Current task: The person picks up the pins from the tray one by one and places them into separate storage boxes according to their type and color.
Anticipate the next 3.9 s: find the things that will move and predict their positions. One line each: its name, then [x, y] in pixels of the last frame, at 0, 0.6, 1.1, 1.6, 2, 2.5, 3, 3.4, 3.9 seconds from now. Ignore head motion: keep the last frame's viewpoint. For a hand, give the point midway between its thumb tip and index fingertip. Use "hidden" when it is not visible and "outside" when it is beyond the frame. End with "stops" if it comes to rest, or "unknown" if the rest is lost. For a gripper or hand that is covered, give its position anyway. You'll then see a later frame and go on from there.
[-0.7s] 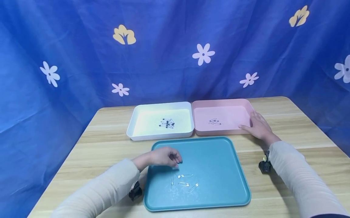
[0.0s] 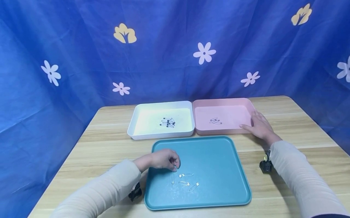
silver safety pin: [178, 173] [180, 169] [189, 156] [204, 135] [213, 122] [218, 119] [222, 119] stops
left hand: [167, 170] [167, 167] [177, 154] [192, 133] [201, 121] [206, 118] [210, 119] [210, 119] [205, 117]

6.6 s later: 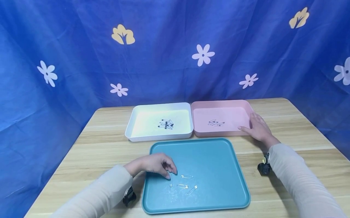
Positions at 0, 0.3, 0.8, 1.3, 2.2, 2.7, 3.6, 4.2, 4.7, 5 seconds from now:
silver safety pin: [171, 182] [171, 182] [171, 182] [177, 171] [206, 126] [214, 122] [218, 121] [221, 121] hidden hidden
left hand: [164, 177] [163, 179] [162, 180] [165, 166] [193, 126] [203, 122] [207, 121] [209, 120] [206, 119] [201, 121]

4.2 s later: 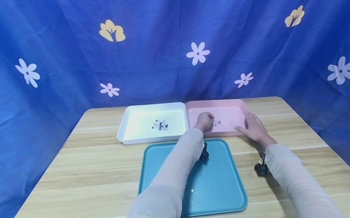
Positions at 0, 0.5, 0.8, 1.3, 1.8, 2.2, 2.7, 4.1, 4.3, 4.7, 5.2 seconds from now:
silver safety pin: [183, 181] [183, 181] [183, 181] [183, 181] [183, 181] [183, 181] [183, 181] [192, 159] [196, 146] [203, 127] [210, 119]
left hand: [204, 120] [201, 120] [197, 123] [188, 133] [180, 152] [174, 169] [174, 181] [179, 159] [183, 147] [190, 130] [198, 119]

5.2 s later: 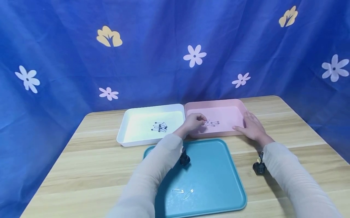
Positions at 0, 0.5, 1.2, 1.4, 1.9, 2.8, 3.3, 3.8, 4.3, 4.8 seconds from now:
left hand: [196, 122] [197, 119] [198, 119] [198, 119] [197, 119] [182, 137] [174, 160] [172, 183] [166, 193] [165, 196]

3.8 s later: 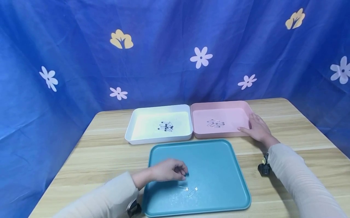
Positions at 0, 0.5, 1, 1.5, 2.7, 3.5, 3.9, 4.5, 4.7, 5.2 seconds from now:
silver safety pin: [183, 188] [183, 188] [184, 193] [186, 172] [212, 122] [219, 122] [222, 125] stops
left hand: [177, 179] [171, 188] [170, 191] [173, 171] [201, 122] [206, 122] [210, 123] [207, 120] [205, 122] [197, 131]

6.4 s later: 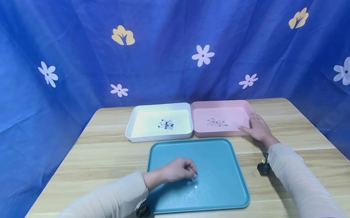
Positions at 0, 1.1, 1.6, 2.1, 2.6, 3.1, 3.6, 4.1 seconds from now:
silver safety pin: [192, 190] [194, 188] [194, 175] [197, 147] [202, 128] [211, 122] [212, 121] [215, 121]
left hand: [187, 176] [183, 189] [183, 176] [187, 149] [193, 130] [200, 123] [202, 120] [204, 120]

